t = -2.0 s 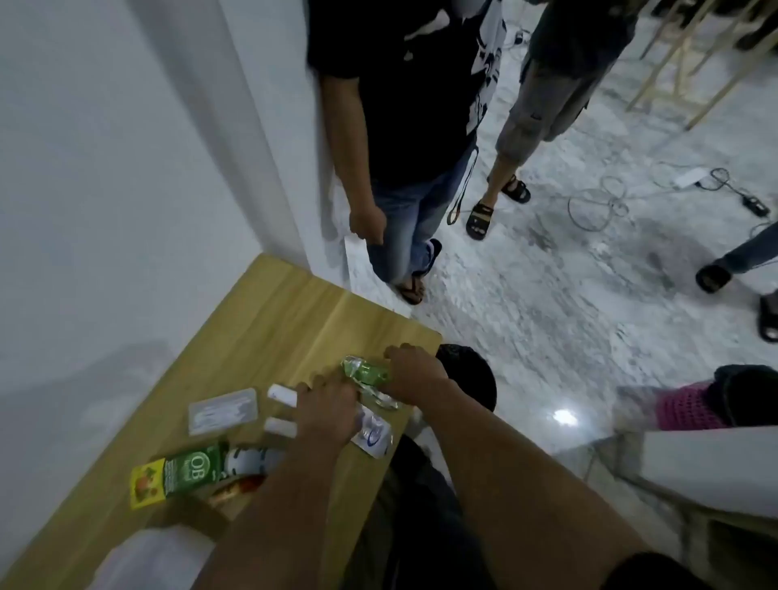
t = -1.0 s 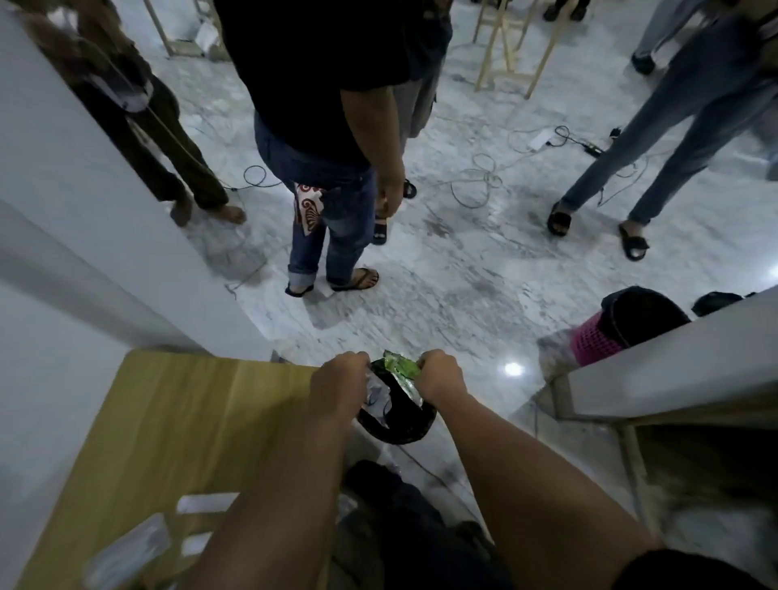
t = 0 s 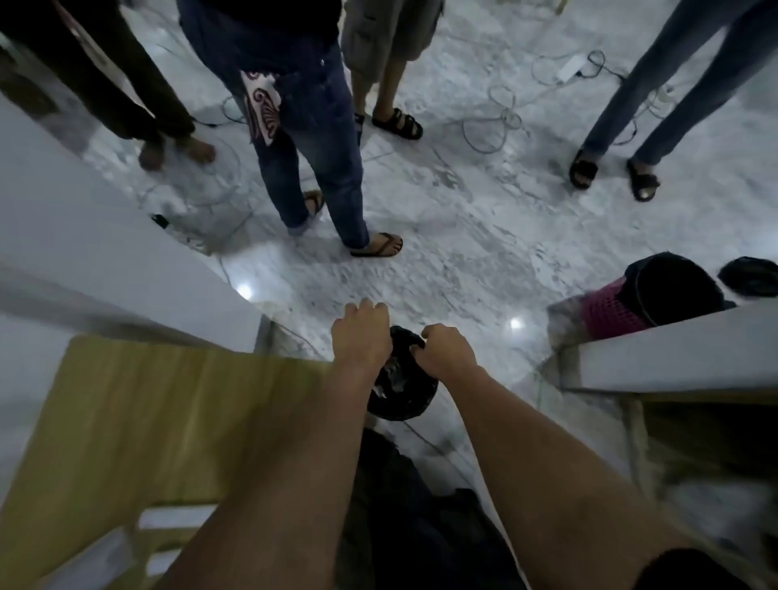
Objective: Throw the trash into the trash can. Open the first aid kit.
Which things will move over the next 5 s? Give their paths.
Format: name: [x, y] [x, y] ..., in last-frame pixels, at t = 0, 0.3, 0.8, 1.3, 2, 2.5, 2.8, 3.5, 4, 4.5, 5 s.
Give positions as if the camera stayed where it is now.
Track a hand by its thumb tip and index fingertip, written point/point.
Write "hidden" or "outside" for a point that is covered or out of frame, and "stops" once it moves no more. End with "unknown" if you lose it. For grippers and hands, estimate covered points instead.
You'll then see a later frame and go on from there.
left hand: [378, 329]/[376, 316] [243, 381]/[236, 362] outside outside outside outside outside outside outside outside outside
right hand: [414, 348]/[426, 343] [301, 376]/[321, 346] outside outside outside outside outside outside outside outside outside

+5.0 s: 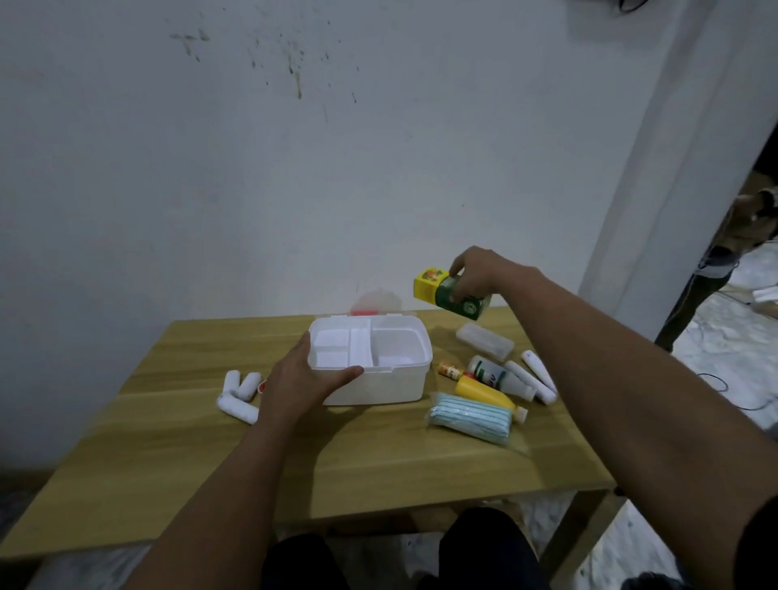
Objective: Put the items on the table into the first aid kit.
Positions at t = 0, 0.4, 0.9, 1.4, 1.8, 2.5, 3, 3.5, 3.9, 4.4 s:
green and yellow medicine box: [451, 293] [411, 333] [385, 358] stops
clear plastic case: [485, 341] [485, 341] [485, 341] [485, 341] [482, 340] [476, 340] [401, 319] [380, 347] hidden hidden
right hand: [453, 302]/[455, 279] [424, 339]/[408, 316] [375, 357]/[377, 350] [354, 337]/[365, 318] [414, 288]/[412, 295] [494, 371]/[494, 353] [430, 321]/[422, 304] [379, 345]/[373, 335] [354, 331]/[358, 318] [406, 314]/[407, 309]

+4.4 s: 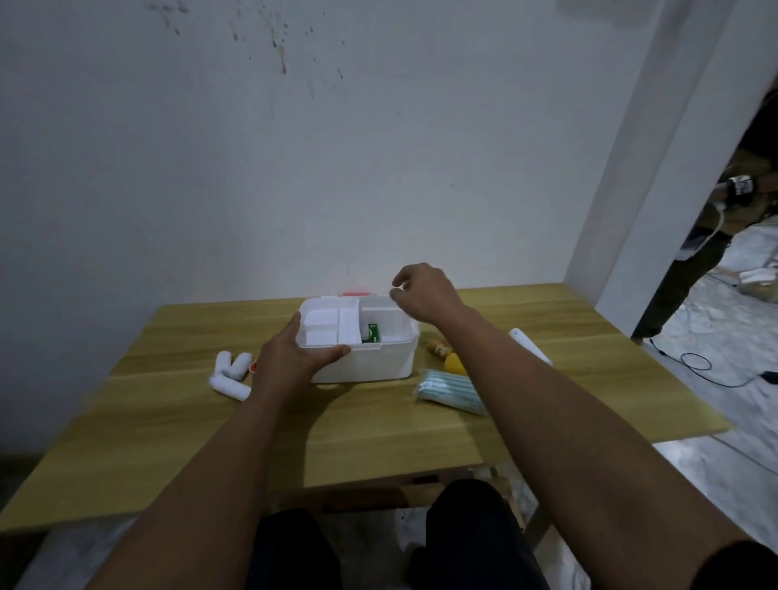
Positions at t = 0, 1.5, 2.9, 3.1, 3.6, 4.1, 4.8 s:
pack of blue face masks: [451, 392] [385, 325] hidden hidden hidden hidden hidden
yellow bottle: [455, 364] [455, 364] [455, 364] [455, 364] [474, 386] [406, 275] [389, 317]
right hand: [394, 292]/[395, 288] [384, 340]/[375, 325] [366, 294]/[366, 293] [423, 290]/[414, 292] [472, 400]/[471, 365] [407, 284]/[419, 268] [386, 300]/[393, 288]

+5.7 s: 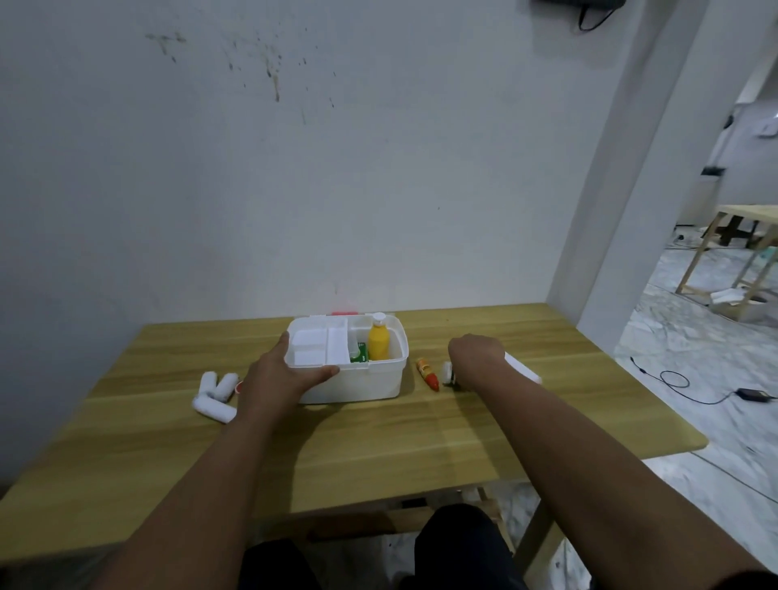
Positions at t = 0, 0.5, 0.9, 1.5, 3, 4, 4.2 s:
white bottle with green label: [455, 373] [421, 306] [390, 345] [387, 338] stops
pair of long white bandage rolls: [521, 369] [521, 369] [521, 369] [521, 369] [521, 369] [500, 371] [486, 373]
right hand: [462, 373]/[464, 371] [423, 308]/[433, 293] [393, 345]/[389, 328] [427, 329]/[425, 329] [366, 347]/[364, 345] [476, 376]/[499, 373] [478, 371]/[486, 367]

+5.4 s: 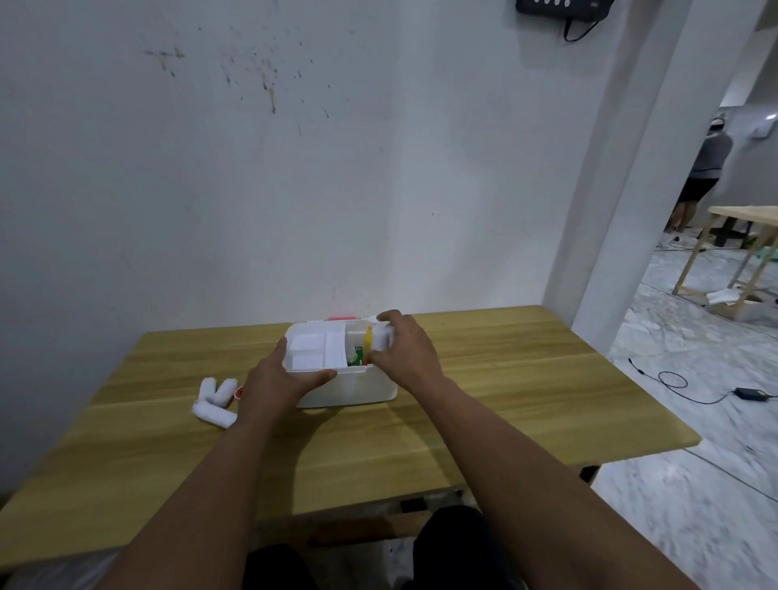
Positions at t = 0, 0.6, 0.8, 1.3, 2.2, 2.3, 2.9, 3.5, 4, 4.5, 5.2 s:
pair of short white bandage rolls: [216, 391] [216, 391] [216, 391] [219, 389] [252, 316] [286, 310] [308, 330] stops
white bandage roll: [214, 414] [214, 414] [214, 414] [214, 414] [214, 414] [214, 414] [220, 414] [224, 414] [255, 320] [336, 341] [334, 345]
left hand: [335, 371]/[288, 337] [334, 370]/[294, 335] [329, 368]/[297, 334] [220, 373]/[198, 360] [263, 327]/[247, 310] [294, 324]/[282, 305] [306, 330]/[308, 319] [207, 423]/[219, 407] [245, 338]/[243, 321] [337, 341]/[324, 341] [257, 411]/[257, 377]
right hand: [368, 355]/[379, 320] [361, 341]/[385, 315] [358, 360]/[392, 314] [361, 375]/[390, 318] stops

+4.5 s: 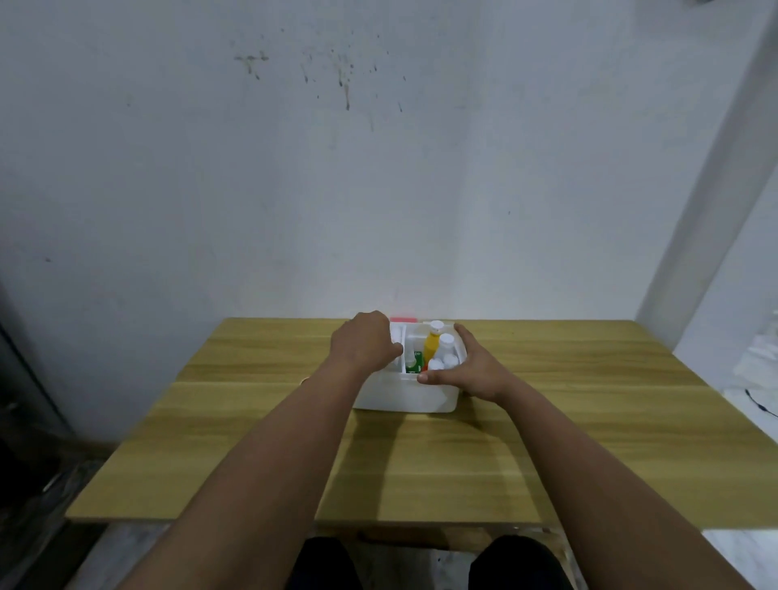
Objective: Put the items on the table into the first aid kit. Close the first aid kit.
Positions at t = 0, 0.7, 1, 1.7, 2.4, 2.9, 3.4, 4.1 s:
pair of red tape rolls: [307, 392] [309, 391] [312, 388] [353, 329] [365, 358] stops
left hand: [396, 345]/[383, 344] [314, 406]/[317, 372] [318, 402]/[320, 377] [374, 345]/[361, 320] [358, 346]/[362, 341] [358, 352]/[356, 354] [349, 329]/[340, 326] [339, 305]/[349, 334]
right hand: [418, 380]/[456, 325] [419, 380]/[455, 324] [419, 379]/[456, 325] [417, 381]/[454, 324] [417, 380]/[455, 325] [416, 380]/[455, 324] [426, 353]/[456, 321] [464, 313]/[459, 332]

